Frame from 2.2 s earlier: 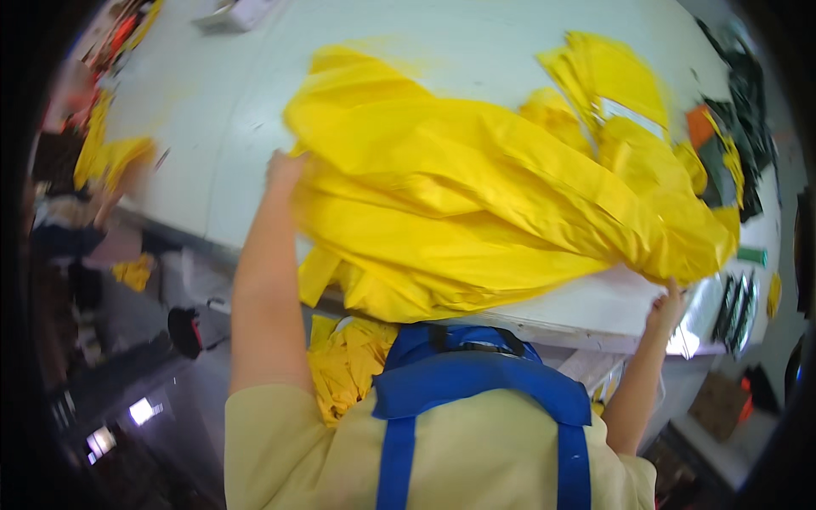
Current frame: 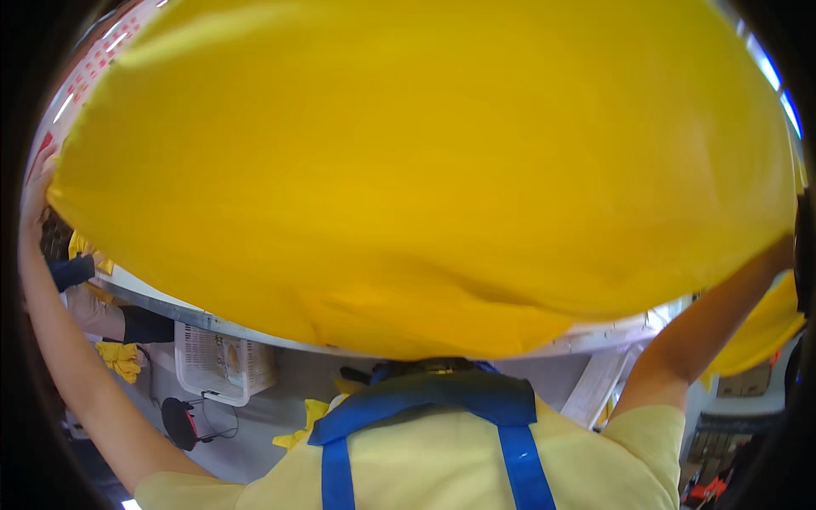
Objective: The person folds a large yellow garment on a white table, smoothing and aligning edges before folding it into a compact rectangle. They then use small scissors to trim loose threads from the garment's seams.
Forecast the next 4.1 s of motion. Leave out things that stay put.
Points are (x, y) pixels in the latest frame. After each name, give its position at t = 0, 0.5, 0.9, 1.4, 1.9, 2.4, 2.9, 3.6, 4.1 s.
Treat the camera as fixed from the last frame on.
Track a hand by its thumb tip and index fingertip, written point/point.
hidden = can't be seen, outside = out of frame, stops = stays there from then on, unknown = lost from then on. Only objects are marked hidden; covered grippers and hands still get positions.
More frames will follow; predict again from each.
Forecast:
large yellow raincoat: (427, 172) (426, 140) (408, 184) (413, 183) (377, 146) (395, 170) (389, 234) (400, 222) (417, 227)
left hand: (54, 167)/(60, 152) (187, 28)/(187, 27) (247, 200)/(225, 187) (325, 255)/(305, 249) (182, 150)/(186, 153) (188, 175)/(197, 173) (220, 272)/(206, 260) (288, 280)/(267, 261) (275, 283)/(255, 264)
right hand: (777, 212)/(783, 206) (645, 30)/(646, 27) (601, 176)/(601, 170) (581, 249)/(593, 227) (662, 156)/(664, 147) (655, 186)/(656, 180) (590, 310)/(591, 301) (535, 191)/(523, 177) (616, 194)/(619, 186)

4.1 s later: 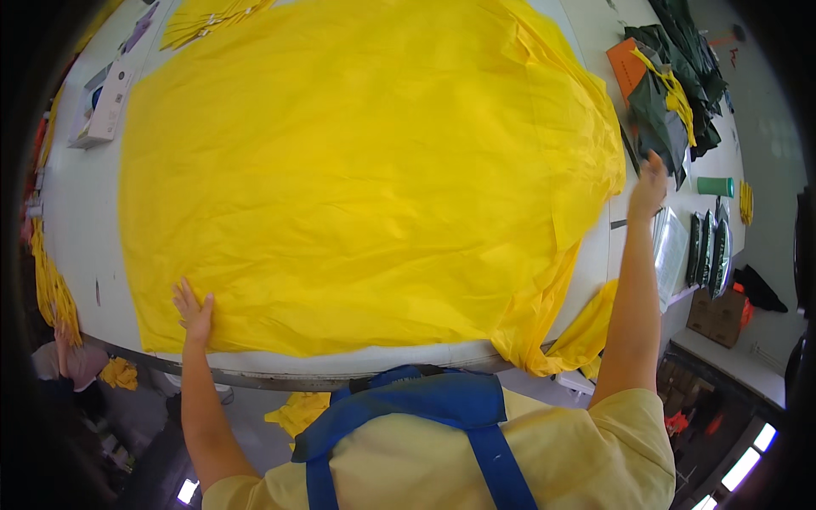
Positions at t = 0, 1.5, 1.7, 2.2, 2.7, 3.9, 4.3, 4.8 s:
large yellow raincoat: (363, 172) (397, 185) (402, 184) (387, 206) (388, 210) (395, 182) (387, 193) (324, 210)
left hand: (207, 295)/(181, 279) (467, 350)/(484, 315) (467, 348)/(486, 313) (472, 319)/(483, 295) (473, 333)/(489, 308) (357, 196)/(358, 186) (267, 325)/(261, 311) (208, 330)/(201, 323)
right hand: (643, 164)/(649, 154) (608, 212)/(602, 217) (599, 210)/(602, 220) (481, 390)/(496, 385) (497, 413)/(490, 411) (613, 243)/(602, 222) (592, 209)/(596, 212) (460, 323)/(452, 304)

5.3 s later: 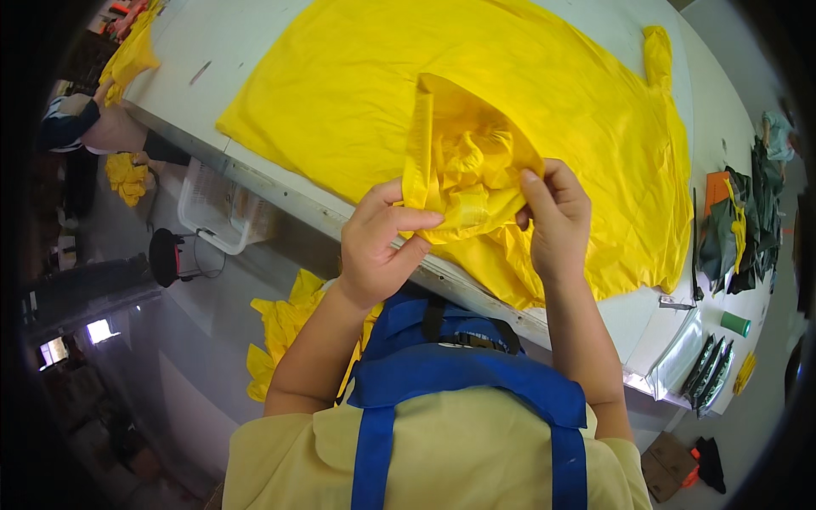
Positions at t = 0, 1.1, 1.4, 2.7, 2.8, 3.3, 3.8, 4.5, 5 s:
large yellow raincoat: (478, 134) (466, 132) (462, 129) (502, 165) (497, 150) (469, 117) stops
left hand: (424, 233)/(432, 220) (355, 139)/(347, 135) (339, 127)/(337, 117) (348, 169)/(353, 171) (349, 174)/(352, 176) (407, 199)/(405, 165) (422, 209)/(419, 175) (398, 196)/(391, 168) (290, 205)/(262, 205)
right hand: (524, 172)/(519, 168) (477, 285)/(478, 254) (487, 291)/(491, 260) (551, 328)/(567, 315) (562, 309)/(582, 293) (568, 273)/(597, 261) (585, 280)/(608, 273) (582, 275)/(607, 268) (550, 346)/(553, 331)

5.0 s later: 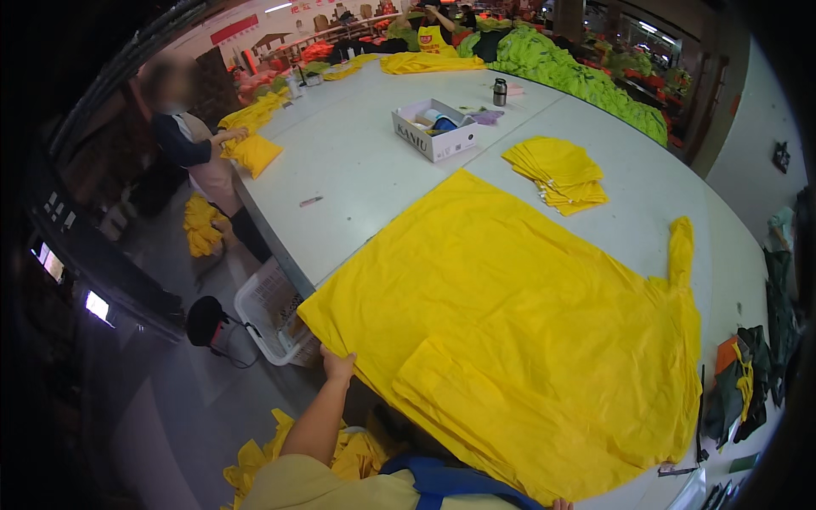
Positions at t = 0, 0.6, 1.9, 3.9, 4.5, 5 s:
large yellow raincoat: (516, 331) (487, 360) (591, 352) (517, 366) (559, 366) (584, 349)
left hand: (353, 353)/(328, 342) (324, 345)/(321, 330) (578, 402)/(586, 387) (476, 339)/(460, 323) (592, 358)/(604, 337) (631, 375)/(641, 354)
right hand: outside/(551, 502) outside (655, 442)/(657, 445) (620, 420)/(622, 408) (684, 324)/(685, 321) (701, 286)/(697, 278)

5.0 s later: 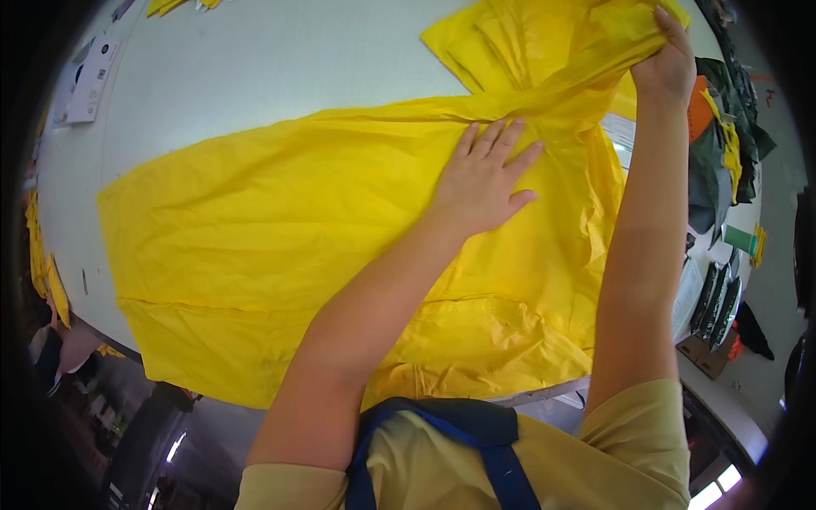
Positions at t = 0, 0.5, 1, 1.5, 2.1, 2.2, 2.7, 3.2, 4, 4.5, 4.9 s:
large yellow raincoat: (376, 242) (377, 264) (383, 264) (351, 249) (294, 283) (297, 278) (339, 230) (315, 242) (324, 231) (312, 301) (379, 288)
left hand: (530, 191)/(535, 142) (404, 323)/(419, 299) (157, 218)/(125, 188) (185, 241)/(175, 217) (247, 372)/(193, 333) (261, 378)/(222, 290) (218, 264)/(199, 242) (183, 248)/(186, 237) (205, 122)/(202, 103) (166, 303)/(163, 308) (265, 383)/(240, 360)
right hand: outside (553, 257)/(579, 217) (629, 225)/(632, 211) (548, 100)/(530, 89) (311, 313)/(302, 231) (327, 325)/(320, 242) (417, 196)/(421, 148) (530, 88)/(529, 83) (541, 95)/(534, 72) (607, 318)/(610, 320) (535, 369)/(532, 367)

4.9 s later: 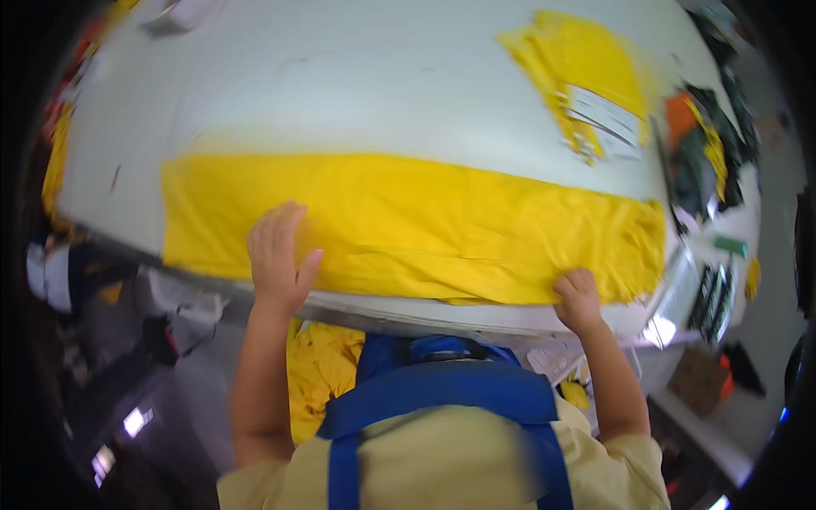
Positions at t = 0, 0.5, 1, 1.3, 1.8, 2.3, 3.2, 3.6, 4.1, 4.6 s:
large yellow raincoat: (421, 229) (447, 236) (408, 218) (408, 218) (406, 210) (577, 178) (525, 234) (514, 242) (512, 252) (489, 236)
left hand: (319, 255)/(306, 219) (344, 240)/(332, 204) (360, 238)/(349, 201) (299, 237)/(267, 223) (218, 243)/(216, 236) (707, 287)/(735, 263) (467, 279)/(466, 227) (460, 294)/(456, 248) (406, 213)/(395, 206) (487, 178)/(472, 156)
right hand: (561, 296)/(560, 289) (639, 211)/(642, 207) (622, 228)/(626, 185) (466, 267)/(473, 229) (423, 294)/(455, 239) (407, 282)/(413, 252) (404, 342)/(396, 320) (609, 211)/(629, 186) (623, 205)/(635, 186) (607, 216)/(625, 201)

